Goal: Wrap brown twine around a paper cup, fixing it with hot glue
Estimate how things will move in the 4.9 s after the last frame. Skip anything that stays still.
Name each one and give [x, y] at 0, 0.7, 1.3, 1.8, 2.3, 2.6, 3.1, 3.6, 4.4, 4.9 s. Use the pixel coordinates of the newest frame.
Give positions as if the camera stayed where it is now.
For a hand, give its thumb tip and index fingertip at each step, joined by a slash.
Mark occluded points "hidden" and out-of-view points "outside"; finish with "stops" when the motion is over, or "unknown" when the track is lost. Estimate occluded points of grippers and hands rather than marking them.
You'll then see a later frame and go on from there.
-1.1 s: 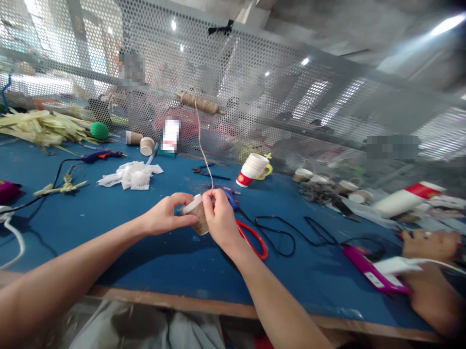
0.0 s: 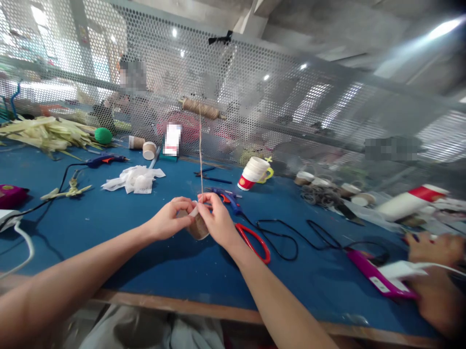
twine-wrapped paper cup: [197, 224] [212, 261] [209, 229] [197, 220] [193, 210] stops
blue hot glue gun: [231, 199] [231, 199] [231, 199] [225, 193] [229, 195] [224, 201] [220, 207] [222, 206] [225, 206] [226, 206]
brown twine strand: [201, 158] [198, 163] [184, 160] [208, 160] stops
left hand: [195, 218]/[193, 221] [205, 246]/[197, 245] [200, 221]/[194, 223] [192, 217]/[189, 220] [188, 208]/[184, 210] stops
right hand: [200, 202]/[199, 202] [193, 215]/[187, 218] [202, 197]/[198, 191] [227, 201]/[227, 200] [220, 204]/[221, 207] [218, 211]/[224, 220] [218, 215]/[220, 219] [219, 215]/[222, 221] [221, 213]/[227, 223] [221, 214]/[229, 225]

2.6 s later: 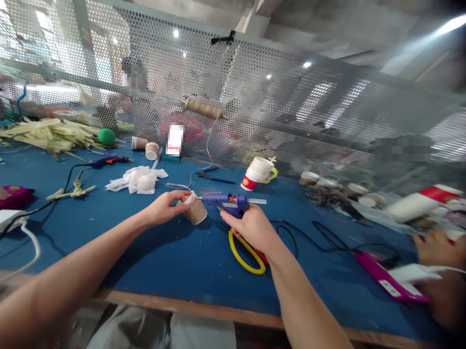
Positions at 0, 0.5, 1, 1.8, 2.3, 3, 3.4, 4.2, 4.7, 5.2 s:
right hand: [222, 212]/[228, 221] [222, 216]/[224, 221] [223, 217]/[226, 222] [225, 215]/[232, 225] [225, 216]/[233, 227] [226, 214]/[233, 225] [225, 213]/[235, 226] [225, 214]/[235, 225] [224, 217]/[227, 222] [222, 221]/[232, 231]

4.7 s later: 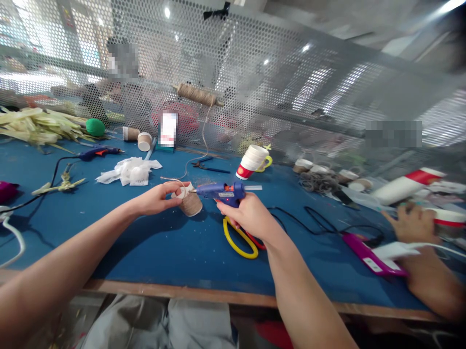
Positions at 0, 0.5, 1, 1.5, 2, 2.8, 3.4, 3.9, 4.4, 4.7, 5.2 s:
twine-wrapped paper cup: [190, 202] [190, 203] [190, 201] [190, 200] [190, 201] [191, 202] [189, 200] [191, 202] [192, 205] [193, 209] [197, 209]
blue hot glue gun: [226, 192] [223, 196] [227, 191] [227, 188] [228, 189] [226, 193] [225, 188] [232, 178] [233, 190] stops
left hand: [184, 200]/[179, 203] [183, 201]/[178, 203] [183, 201]/[179, 202] [183, 200]/[178, 202] [183, 200]/[178, 202] [183, 200]/[178, 203] [183, 200]/[180, 202] [184, 201]/[179, 204] [187, 204]/[182, 207] [186, 205]/[182, 208] [189, 204]/[188, 209]
right hand: [218, 204]/[221, 209] [216, 208]/[225, 217] [218, 203]/[226, 210] [219, 199]/[227, 209] [219, 202]/[226, 211] [219, 204]/[228, 213] [218, 199]/[227, 209] [230, 177]/[231, 188] [209, 176]/[211, 181] [182, 183]/[185, 192] [206, 184]/[209, 186]

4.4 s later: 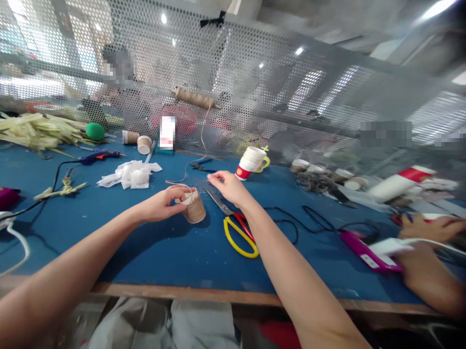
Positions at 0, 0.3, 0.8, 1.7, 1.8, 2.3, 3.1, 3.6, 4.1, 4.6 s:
left hand: [188, 206]/[183, 209] [188, 207]/[184, 210] [191, 206]/[190, 211] [192, 207]/[192, 212] [193, 207]/[192, 212] [192, 206]/[192, 211] [196, 217]/[200, 202] [198, 213]/[202, 207] [199, 215]/[202, 205] [193, 208]/[192, 211]
right hand: [209, 178]/[211, 183] [183, 186]/[186, 194] [206, 186]/[209, 188] [206, 188]/[209, 192] [206, 188]/[210, 193] [207, 187]/[208, 195] [206, 189]/[208, 195] [203, 191]/[204, 196] [201, 193]/[203, 198] [196, 197]/[198, 200]

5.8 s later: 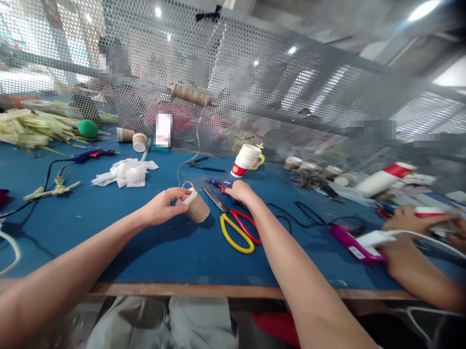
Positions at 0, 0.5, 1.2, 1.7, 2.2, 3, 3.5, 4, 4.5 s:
twine-wrapped paper cup: [197, 207] [193, 205] [189, 200] stops
blue hot glue gun: [223, 185] [224, 186] [225, 189] [221, 196] [221, 197] [222, 199] [225, 196] [220, 200] [225, 194]
left hand: [189, 206]/[187, 208] [187, 205]/[183, 207] [183, 199]/[187, 198] [183, 199]/[183, 201] [184, 199]/[180, 202] stops
right hand: [226, 190]/[229, 192] [227, 194]/[229, 197] [215, 201]/[217, 206] [213, 205]/[215, 211] [215, 204]/[215, 209] [214, 207]/[214, 209] [217, 205]/[222, 213] [214, 208]/[212, 211] [219, 202]/[226, 213]

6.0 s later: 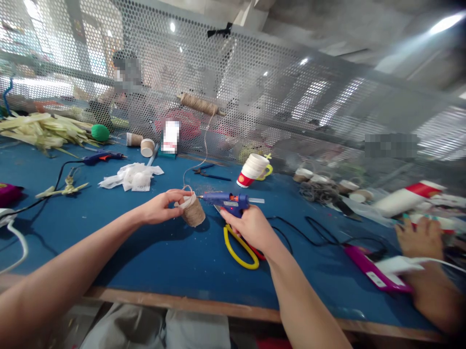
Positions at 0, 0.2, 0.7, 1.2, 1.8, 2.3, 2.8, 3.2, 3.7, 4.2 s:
blue hot glue gun: [230, 201] [231, 200] [231, 200] [231, 200] [231, 201] [224, 208] [230, 199] [229, 198] [241, 186] [226, 193]
right hand: [221, 211]/[231, 223] [221, 212]/[233, 225] [221, 212]/[233, 225] [221, 211]/[232, 224] [221, 213]/[230, 223] [215, 219]/[223, 229] [221, 212]/[230, 222] [220, 209]/[229, 221] [231, 189]/[234, 198] [226, 186]/[232, 193]

